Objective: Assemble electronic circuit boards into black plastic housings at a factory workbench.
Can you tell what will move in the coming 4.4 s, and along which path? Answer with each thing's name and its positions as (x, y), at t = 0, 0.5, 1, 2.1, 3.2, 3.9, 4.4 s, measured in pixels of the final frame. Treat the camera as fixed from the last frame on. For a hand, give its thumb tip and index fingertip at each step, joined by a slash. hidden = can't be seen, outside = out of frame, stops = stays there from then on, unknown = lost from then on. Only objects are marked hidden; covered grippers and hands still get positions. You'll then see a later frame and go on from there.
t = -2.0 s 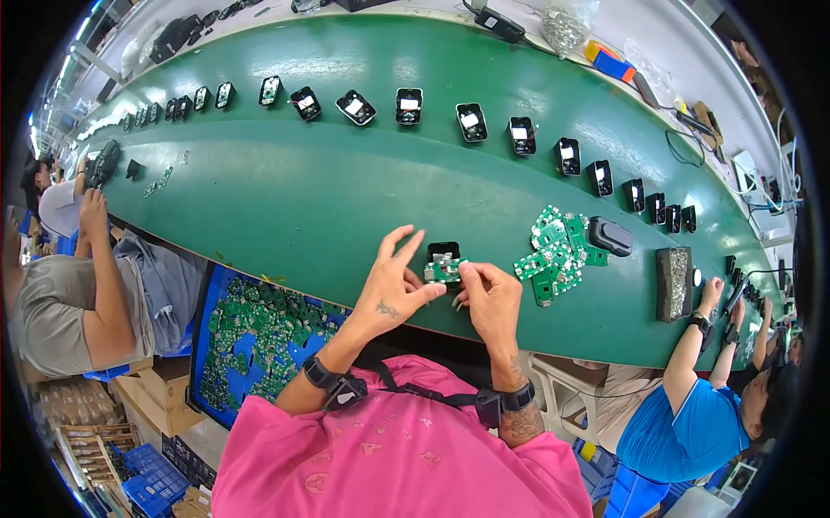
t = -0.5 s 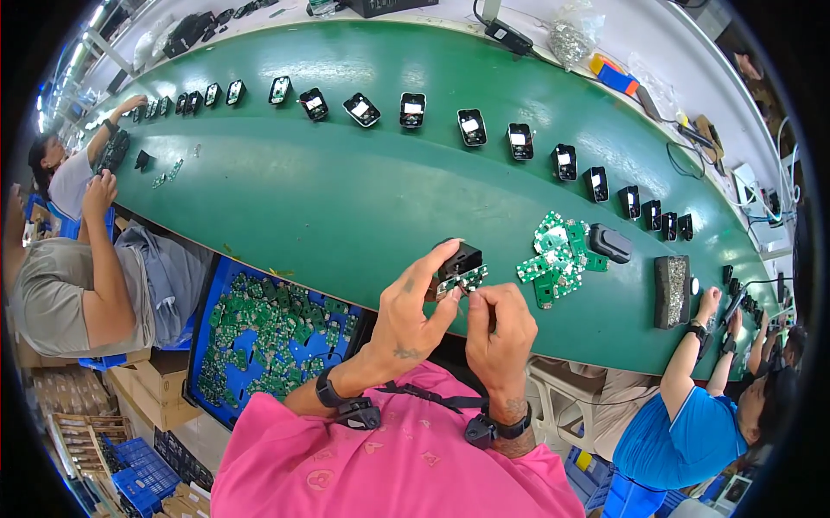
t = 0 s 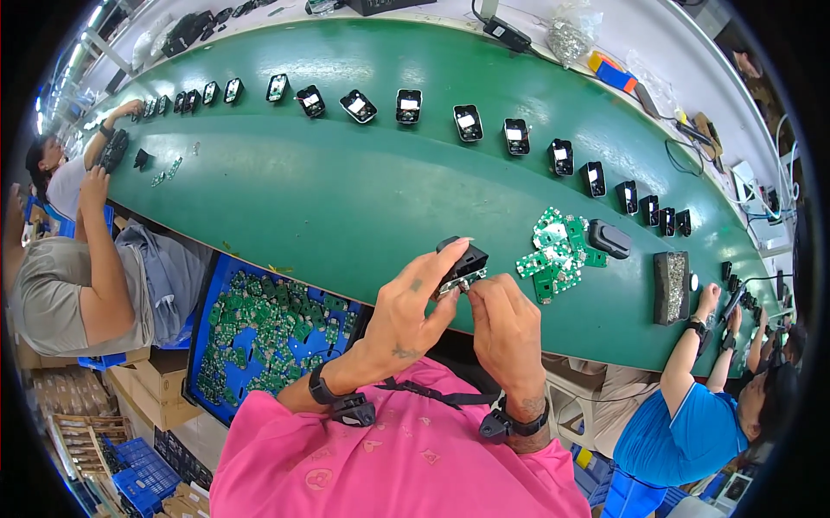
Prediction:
black plastic housing: (463, 262) (466, 262) (473, 269) (476, 275) (490, 279) (482, 279) (483, 290)
green circuit board: (463, 281) (465, 283) (469, 292) (469, 288) (487, 301) (474, 308) (481, 298)
left hand: (450, 291)/(460, 240) (451, 293)/(465, 238) (455, 299)/(475, 246) (477, 309)/(474, 252) (484, 301)/(497, 248) (456, 300)/(478, 242) (465, 297)/(475, 256)
right hand: (474, 295)/(476, 293) (477, 296)/(478, 293) (479, 301)/(483, 300) (490, 285)/(494, 287) (503, 287)/(496, 302) (485, 305)/(484, 311) (494, 291)/(491, 300)

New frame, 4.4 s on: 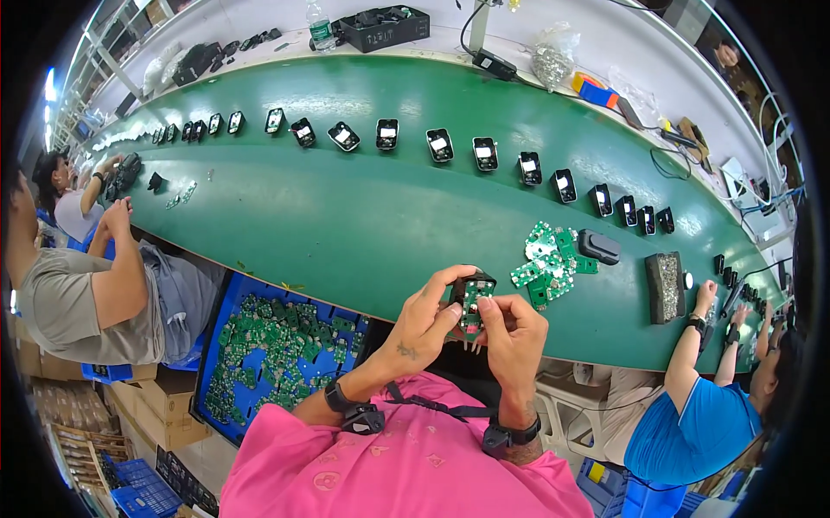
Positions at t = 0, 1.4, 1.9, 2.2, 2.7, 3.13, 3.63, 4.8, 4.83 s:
black plastic housing: (473, 298) (424, 253) (248, 138) (255, 122) stops
green circuit board: (472, 306) (423, 251) (247, 136) (255, 120) stops
black plastic housing: (302, 132) (302, 132) (302, 132) (302, 132) (290, 143) (445, 272) (461, 263) stops
green circuit board: hidden hidden hidden hidden hidden (541, 281) (458, 287) (462, 265) (462, 265)
left hand: (457, 306)/(465, 269) (414, 254)/(417, 235) (239, 138)/(239, 144) (246, 121)/(241, 125) (301, 154)/(283, 136) (446, 294)/(445, 246) (439, 296)/(445, 304) (454, 272)/(452, 268) (455, 273)/(453, 269)
right hand: (484, 299)/(483, 308) (430, 252)/(434, 235) (394, 280)/(401, 270) (398, 290)/(405, 282) (439, 280)/(446, 276) (539, 281)/(554, 271) (456, 294)/(454, 286) (481, 260)/(471, 277) (481, 260)/(471, 277)

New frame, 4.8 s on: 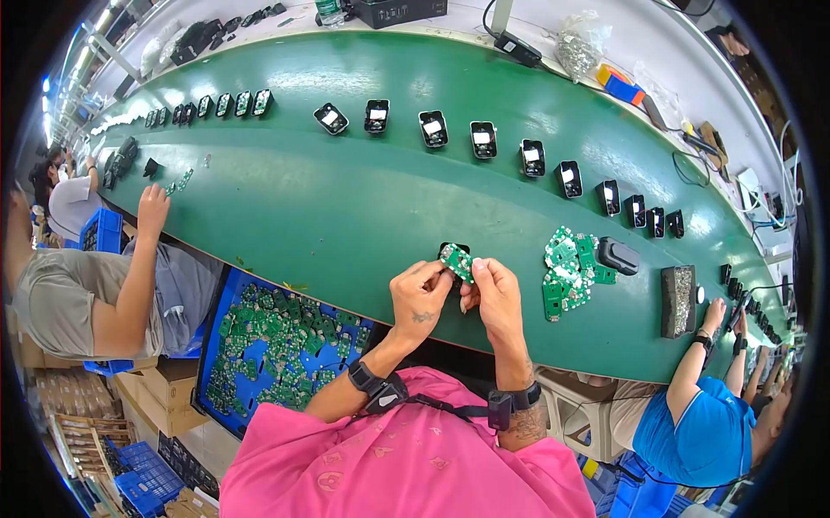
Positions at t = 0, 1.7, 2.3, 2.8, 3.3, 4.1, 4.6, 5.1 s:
black plastic housing: (454, 255) (454, 255) (454, 255) (454, 255) (469, 255) (490, 281) (497, 266) (504, 270)
green circuit board: (458, 263) (460, 272) (465, 272) (465, 262) (469, 264) (482, 289) (502, 288) (514, 293)
left hand: (449, 271)/(447, 267) (448, 272)/(453, 254) (455, 274)/(454, 263) (466, 283)/(467, 267) (464, 285)/(475, 236) (488, 295)/(498, 260) (491, 297)/(500, 252) (496, 302)/(521, 269)
right hand: (478, 258)/(467, 277) (468, 265)/(469, 278) (475, 266)/(477, 279) (477, 259)/(484, 271) (489, 258)/(487, 268) (496, 288)/(489, 281) (514, 304)/(515, 299) (517, 309)/(516, 305)

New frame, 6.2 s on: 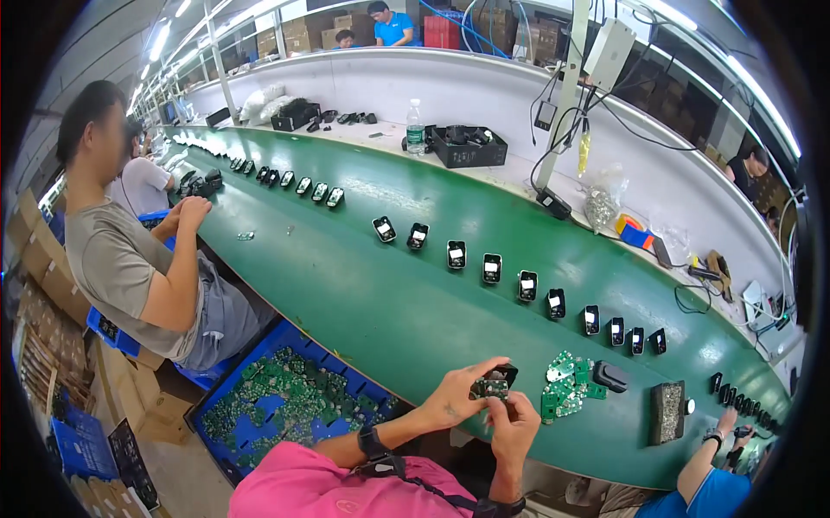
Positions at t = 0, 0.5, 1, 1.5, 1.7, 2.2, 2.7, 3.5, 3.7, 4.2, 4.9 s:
black plastic housing: (498, 378) (513, 393) (517, 397) (513, 388) (513, 389) (420, 303) (356, 208) (377, 215) stops
green circuit board: (489, 387) (505, 407) (524, 405) (523, 388) (520, 386) (421, 301) (358, 205) (380, 214) stops
black plastic housing: (384, 229) (384, 229) (384, 229) (384, 229) (384, 229) (384, 229) (384, 229) (478, 375) (494, 379) stops
green circuit board: hidden hidden hidden hidden hidden hidden hidden hidden (572, 377) (501, 402) (489, 393)
left hand: (500, 402)/(505, 359) (496, 401)/(521, 371) (483, 408)/(507, 377) (491, 389)/(501, 370) (491, 390)/(501, 370) (407, 300)/(411, 289) (348, 206)/(343, 199) (468, 392)/(482, 353) (480, 403)/(491, 363) (484, 397)/(485, 396) (471, 380)/(474, 359)
right hand: (501, 395)/(498, 399) (515, 402)/(510, 415) (508, 399)/(508, 411) (504, 390)/(509, 384) (508, 389)/(517, 369) (453, 362)/(469, 346) (436, 378)/(447, 370) (557, 382)/(580, 371) (562, 380)/(580, 375) (519, 401)/(513, 406) (506, 391)/(501, 401)

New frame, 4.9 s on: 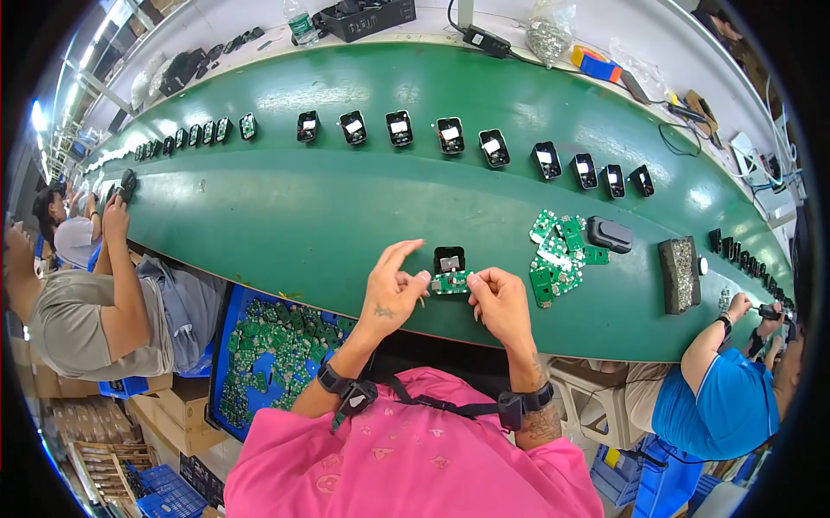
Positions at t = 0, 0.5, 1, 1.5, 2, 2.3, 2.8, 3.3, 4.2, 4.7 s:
black plastic housing: (449, 265) (455, 266) (458, 271) (464, 271) (469, 267) (475, 269) (480, 277) (485, 287) (515, 307) (510, 313)
green circuit board: (451, 282) (452, 274) (458, 286) (464, 289) (474, 289) (477, 293) (482, 300) (484, 305) (510, 330) (510, 319)
left hand: (422, 273)/(419, 246) (449, 284)/(449, 248) (449, 288)/(455, 256) (456, 292)/(458, 252) (460, 294)/(459, 249) (461, 296)/(463, 252) (463, 300)/(475, 261) (482, 316)/(484, 262) (481, 316)/(506, 270) (486, 312)/(495, 280)
right hand: (470, 275)/(469, 288) (471, 271)/(474, 271) (464, 280)/(467, 281) (468, 295)/(466, 295) (479, 296)/(481, 297) (480, 300)/(484, 297) (485, 303)/(486, 299) (500, 305)/(507, 303) (510, 311)/(521, 322) (505, 305)/(516, 311)

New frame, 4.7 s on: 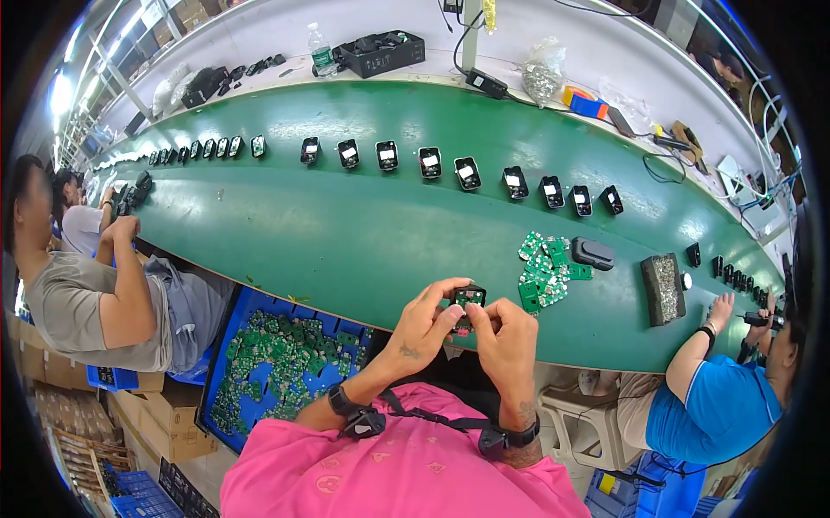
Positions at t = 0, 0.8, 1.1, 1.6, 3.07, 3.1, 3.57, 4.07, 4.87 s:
black plastic housing: (468, 303) (335, 201) (286, 150) (289, 143) stops
green circuit board: (467, 307) (336, 199) (286, 147) stops
black plastic housing: (348, 154) (348, 154) (348, 154) (344, 153) (463, 285) (463, 285) (464, 284) (475, 292) (470, 264)
green circuit board: hidden hidden hidden hidden (453, 295) (454, 293) (463, 292) (462, 290) (473, 283)
left hand: (455, 312)/(464, 284) (339, 198)/(340, 190) (277, 147)/(274, 149) (344, 174)/(335, 140) (443, 319)/(438, 321) (441, 318)/(436, 320) (458, 300)/(455, 264) (469, 301)/(475, 276) (465, 290)/(456, 251)
right hand: (473, 306)/(484, 314) (415, 280)/(429, 262) (408, 290)/(417, 279) (404, 289)/(412, 281) (468, 298)/(470, 307) (468, 297)/(470, 306) (478, 295)/(483, 302) (477, 294)/(476, 285) (484, 295)/(486, 292)

